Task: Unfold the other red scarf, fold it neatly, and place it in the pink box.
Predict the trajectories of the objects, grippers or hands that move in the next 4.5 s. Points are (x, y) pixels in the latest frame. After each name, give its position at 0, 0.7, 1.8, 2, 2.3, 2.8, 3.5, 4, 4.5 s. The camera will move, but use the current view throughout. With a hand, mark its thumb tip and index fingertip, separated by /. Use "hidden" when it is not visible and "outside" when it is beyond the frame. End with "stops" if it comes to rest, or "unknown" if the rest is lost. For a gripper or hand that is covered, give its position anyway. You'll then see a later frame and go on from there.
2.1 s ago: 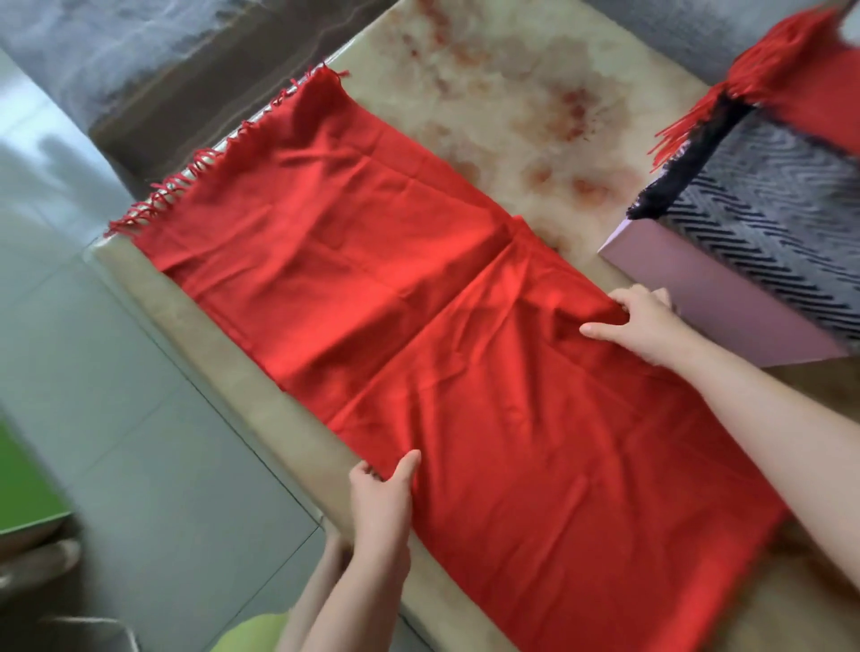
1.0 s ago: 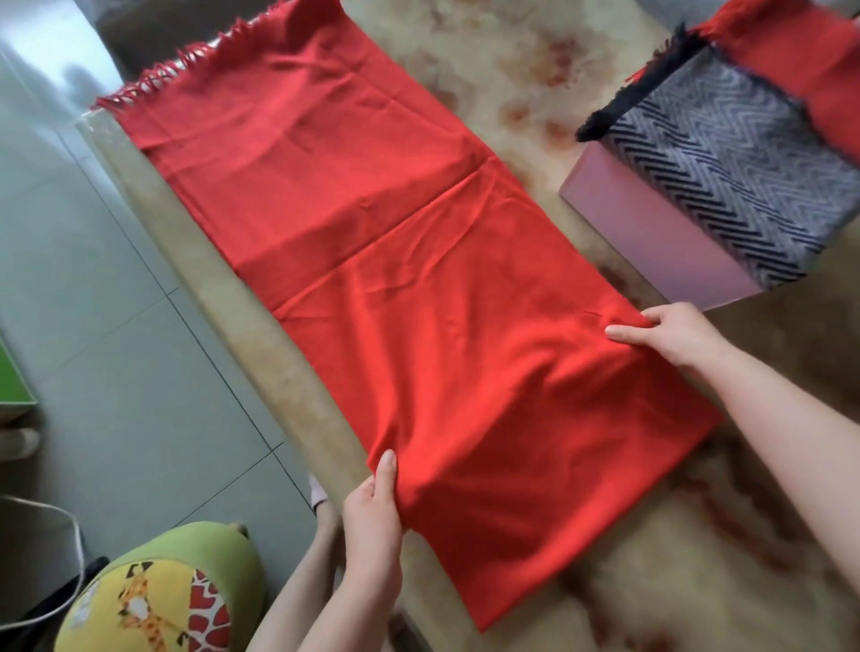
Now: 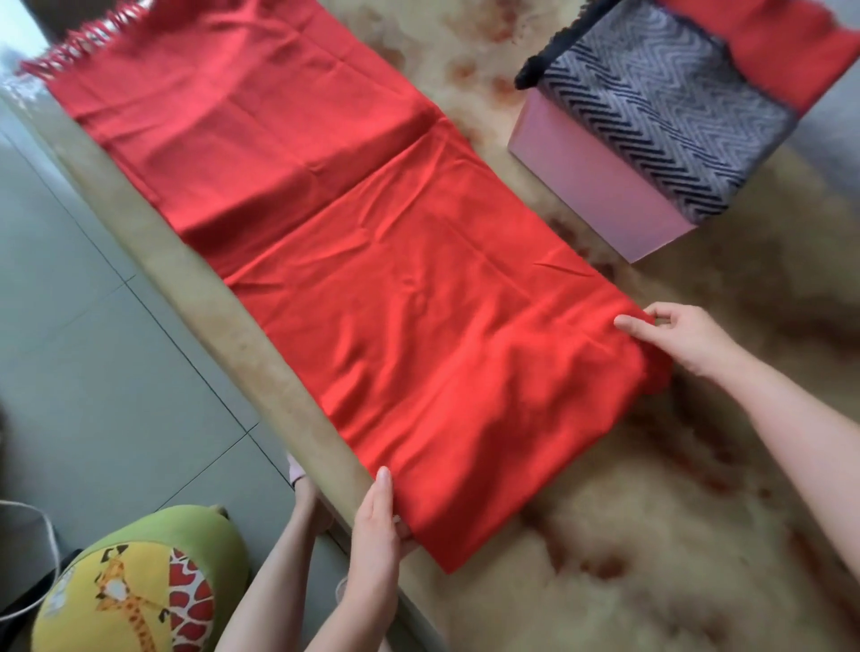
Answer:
red fringed scarf: (363, 249) (371, 250) (264, 169) (238, 131) (206, 83) (204, 73) (211, 92) (221, 94) (208, 76)
left hand: (390, 466)/(415, 474) (484, 568)/(467, 549) (191, 305)/(195, 298) (127, 217)/(132, 208) (59, 102)/(54, 92) (49, 73)/(47, 64) (59, 105)/(60, 109) (203, 243)/(195, 242) (224, 227)/(214, 225)
right hand: (611, 320)/(625, 334) (661, 374)/(674, 368) (439, 103)/(446, 92) (389, 30)/(395, 17) outside outside outside (376, 86)/(417, 84) (413, 94)/(415, 74)

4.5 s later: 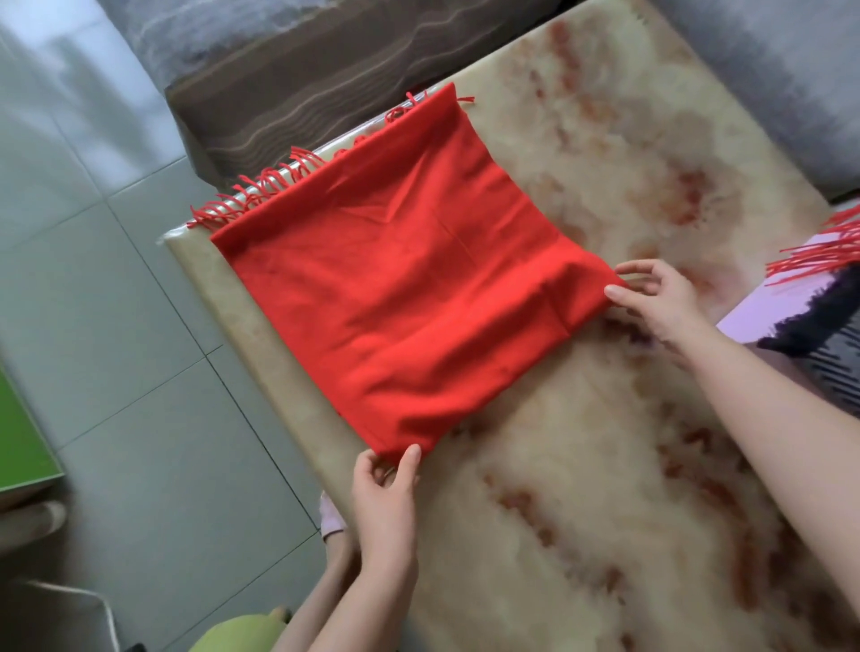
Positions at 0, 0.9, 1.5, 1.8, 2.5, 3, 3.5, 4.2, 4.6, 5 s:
red fringed scarf: (410, 273) (428, 293) (547, 478) (604, 558) (649, 618) outside (646, 621) (649, 594) (624, 585) (641, 580)
left hand: (415, 446)/(407, 445) (392, 477)/(392, 525) outside unknown
right hand: (607, 294)/(615, 277) (637, 314)/(644, 336) (776, 515)/(828, 552) outside outside (779, 633)/(792, 604) (689, 490)/(659, 435) (653, 393)/(649, 388) (633, 388)/(637, 367) (682, 546)/(703, 492)

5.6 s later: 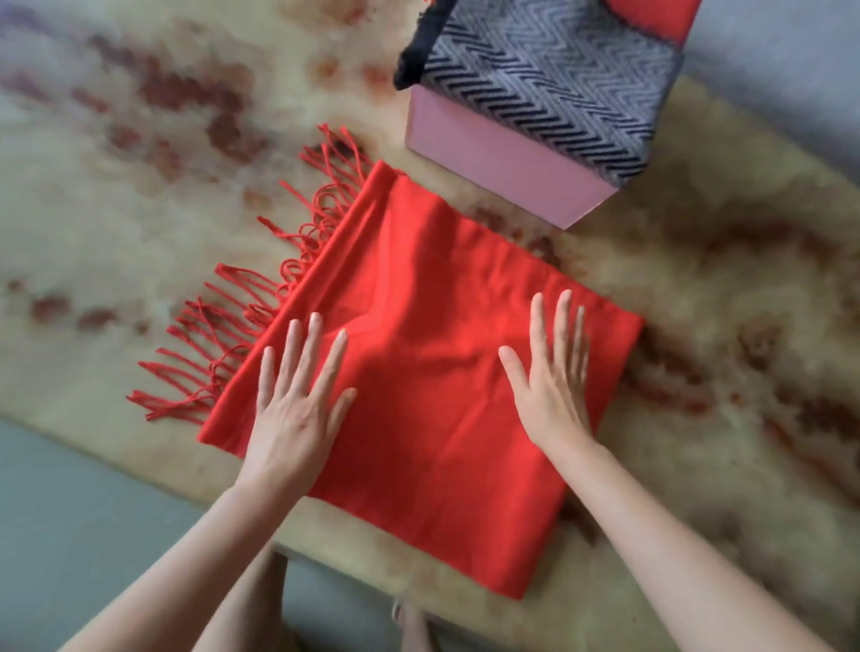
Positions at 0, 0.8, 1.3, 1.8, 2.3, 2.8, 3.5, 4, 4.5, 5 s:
red fringed scarf: (423, 376) (423, 376) (423, 376) (423, 376) (432, 360) (427, 377) (340, 345) (339, 333) (357, 331) (357, 331)
left hand: (356, 385)/(339, 332) (436, 282)/(434, 224) (411, 402)/(411, 344) (494, 528)/(483, 479) (546, 575)/(518, 528) (483, 555)/(476, 542) (221, 425)/(222, 406) (242, 409)/(229, 405) (319, 333)/(327, 281) (363, 326)/(363, 268)
right hand: (502, 347)/(539, 298) (528, 354)/(567, 318) (511, 428)/(539, 376) (614, 372)/(644, 365) (602, 332)/(611, 335) (597, 288)/(604, 285) (380, 192)/(385, 190) (413, 208)/(424, 188) (431, 252)/(467, 210) (381, 325)/(408, 257)

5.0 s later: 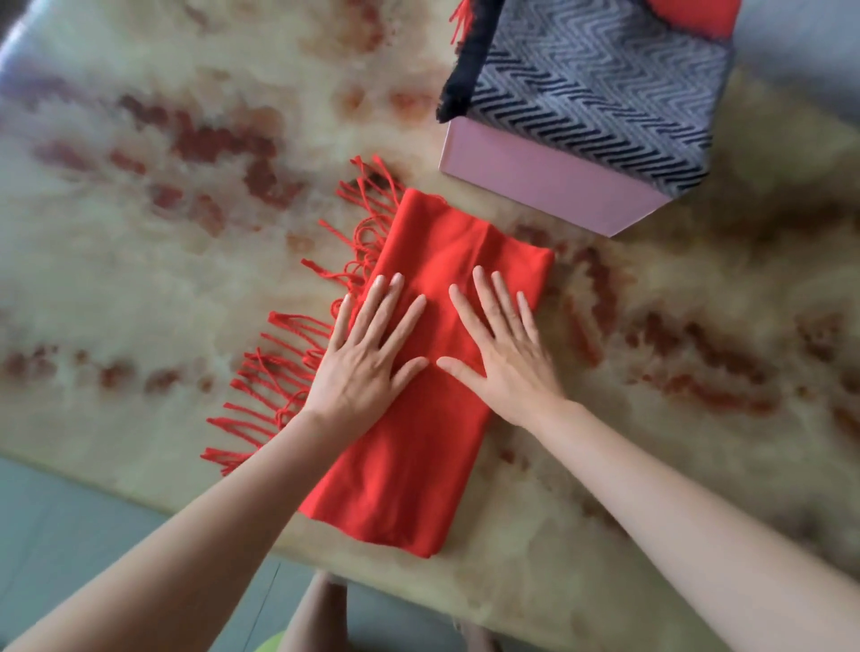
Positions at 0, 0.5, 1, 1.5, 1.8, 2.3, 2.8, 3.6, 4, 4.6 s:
red fringed scarf: (427, 370) (427, 370) (427, 370) (415, 388) (432, 369) (450, 296) (465, 291) (465, 292) (466, 325) (471, 323)
left hand: (421, 361)/(414, 301) (375, 477)/(387, 408) (320, 470)/(282, 414) (324, 467)/(309, 468) (335, 404)/(310, 357) (411, 207)/(412, 211) (399, 267)/(383, 259) (378, 344)/(357, 324) (355, 368)/(349, 351) (378, 273)/(371, 277)
right hand: (440, 359)/(459, 286) (405, 492)/(430, 404) (418, 517)/(477, 488) (425, 530)/(451, 513) (478, 479)/(476, 456) (524, 304)/(534, 296) (532, 316)/(549, 344) (494, 385)/(517, 383) (530, 423)/(538, 426) (553, 362)/(559, 383)

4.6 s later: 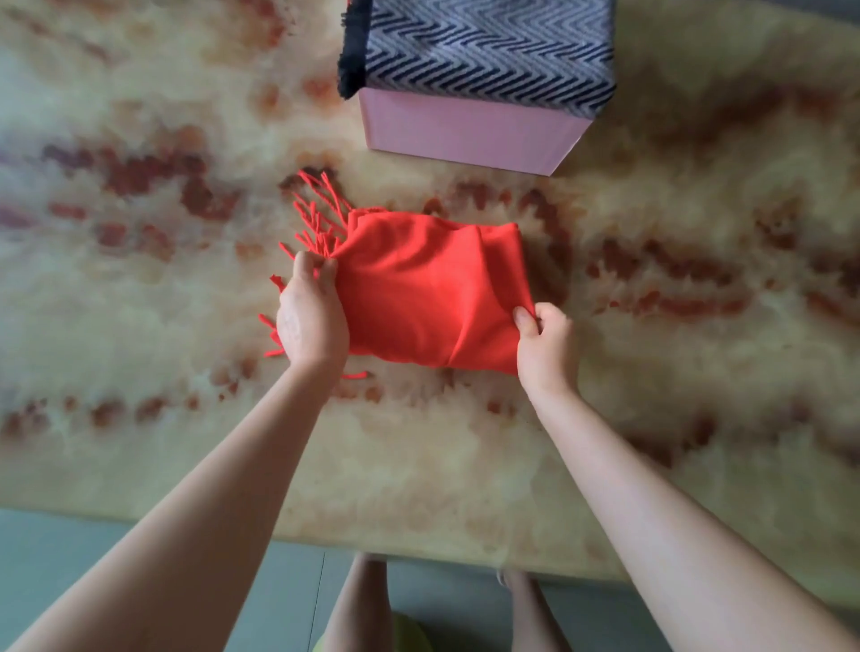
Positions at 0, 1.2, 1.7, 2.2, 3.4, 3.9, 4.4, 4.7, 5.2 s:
red fringed scarf: (427, 289) (424, 289) (433, 305) (433, 308) (442, 300) (434, 301) (435, 303) (433, 302) (428, 333)
left hand: (325, 261)/(322, 268) (362, 355)/(318, 332) (329, 373)/(320, 358) (337, 323)/(316, 301) (380, 278)/(349, 243) (339, 360)/(343, 324) (378, 308)/(334, 269) (375, 290)/(333, 266) (366, 328)/(366, 298)
right hand: (518, 309)/(525, 328) (481, 386)/(506, 368) (523, 379)/(537, 385) (522, 309)/(528, 328) (515, 286)/(554, 264) (518, 381)/(537, 377) (515, 319)/(551, 313) (502, 313)/(539, 277) (501, 374)/(490, 316)

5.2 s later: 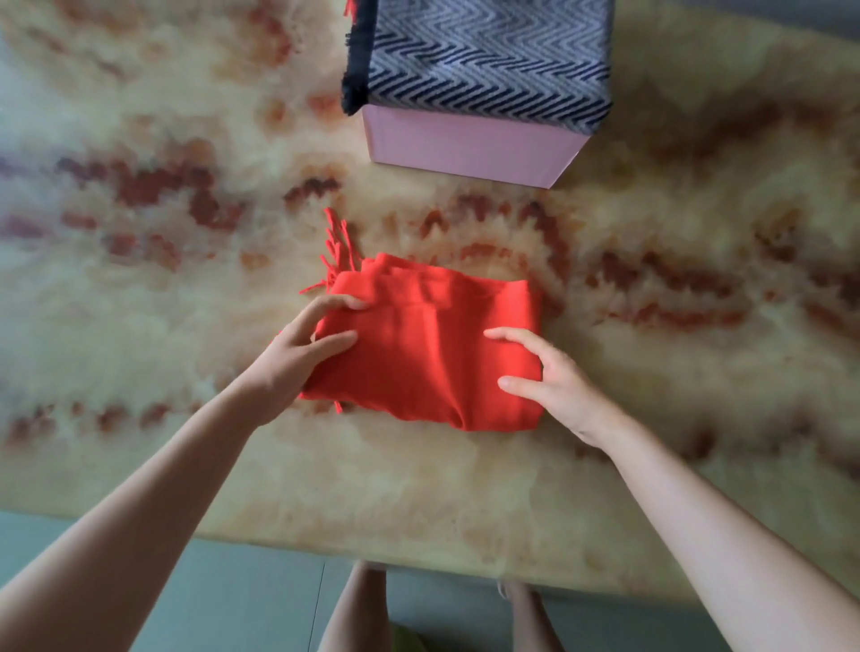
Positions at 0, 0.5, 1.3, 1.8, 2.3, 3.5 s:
red fringed scarf: (427, 343) (437, 350) (500, 127) outside outside outside
left hand: (367, 338)/(367, 308) (380, 357)/(377, 326) (357, 113)/outside outside outside (371, 24)/outside
right hand: (500, 384)/(489, 326) (520, 386)/(508, 320) (616, 173)/(619, 21) outside outside (541, 61)/outside

